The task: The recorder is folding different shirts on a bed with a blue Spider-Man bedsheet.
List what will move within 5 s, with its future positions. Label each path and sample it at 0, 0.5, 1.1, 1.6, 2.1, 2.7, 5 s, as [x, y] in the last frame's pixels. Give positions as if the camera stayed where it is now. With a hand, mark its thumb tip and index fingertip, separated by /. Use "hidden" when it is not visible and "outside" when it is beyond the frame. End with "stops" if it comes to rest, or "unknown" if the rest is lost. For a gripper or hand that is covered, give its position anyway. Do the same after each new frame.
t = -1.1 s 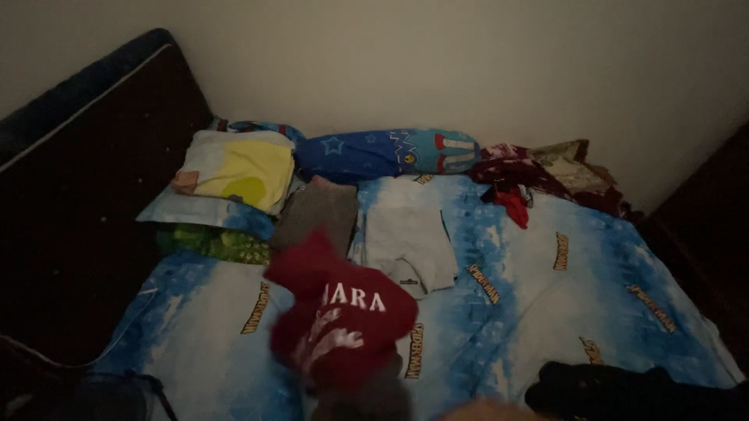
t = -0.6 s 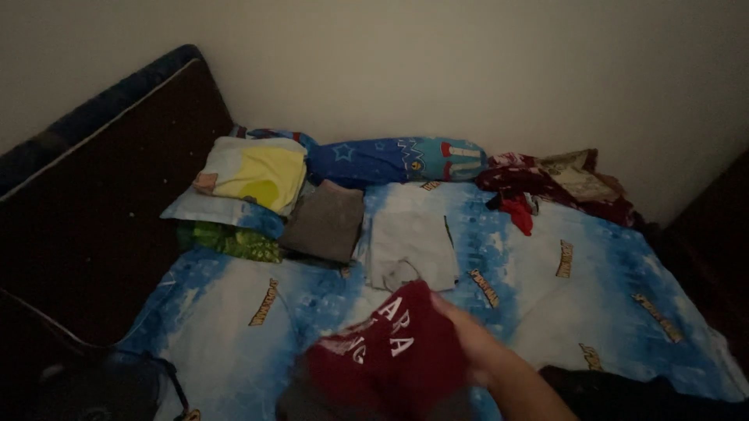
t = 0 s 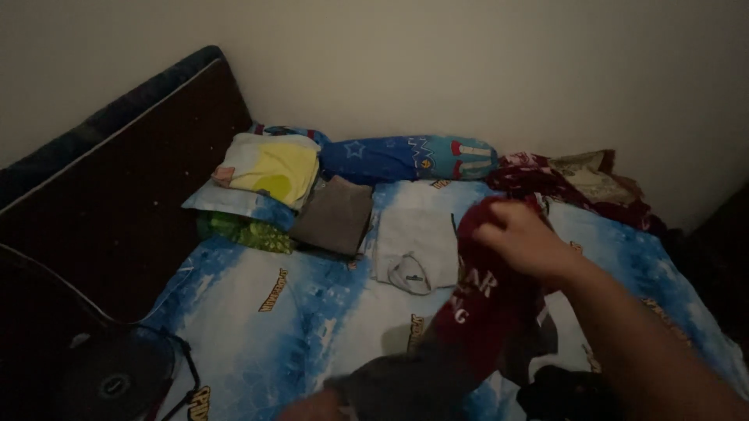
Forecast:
maroon and gray polo shirt with white lettering: [468, 327] [474, 345] [438, 336] [432, 342] [453, 364] [459, 341] [428, 273]
left hand: [335, 381]/[335, 365] [438, 309]/[416, 276] [349, 281]/[331, 287] [276, 263]/[277, 242] [266, 283]/[260, 290] [260, 236]/[248, 232] [210, 233]/[214, 220]
right hand: [484, 227]/[483, 224] [522, 284]/[500, 271] [565, 241]/[557, 233] [580, 234]/[575, 215] [613, 256]/[605, 235] [633, 203]/[652, 177] [683, 217]/[687, 164]

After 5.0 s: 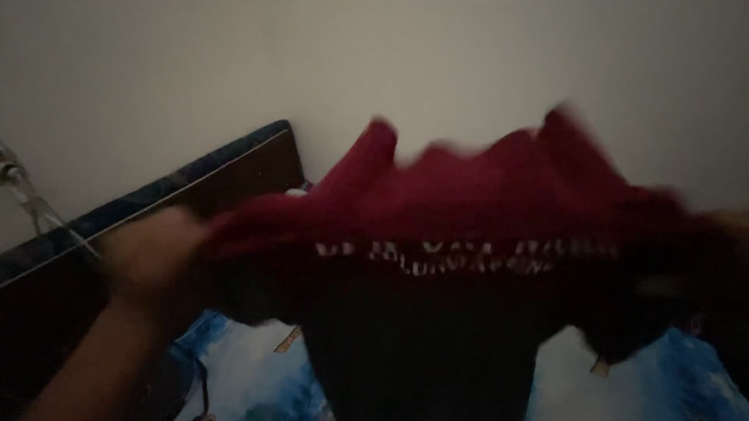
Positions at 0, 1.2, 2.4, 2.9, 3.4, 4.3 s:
maroon and gray polo shirt with white lettering: [427, 304] [381, 415] outside outside outside [413, 396]
left hand: [249, 246]/[254, 236] [178, 252]/[196, 229] outside/[77, 410] outside [168, 399]/[181, 380] [339, 407]/[337, 411]
right hand: [694, 279]/[694, 227] outside unknown

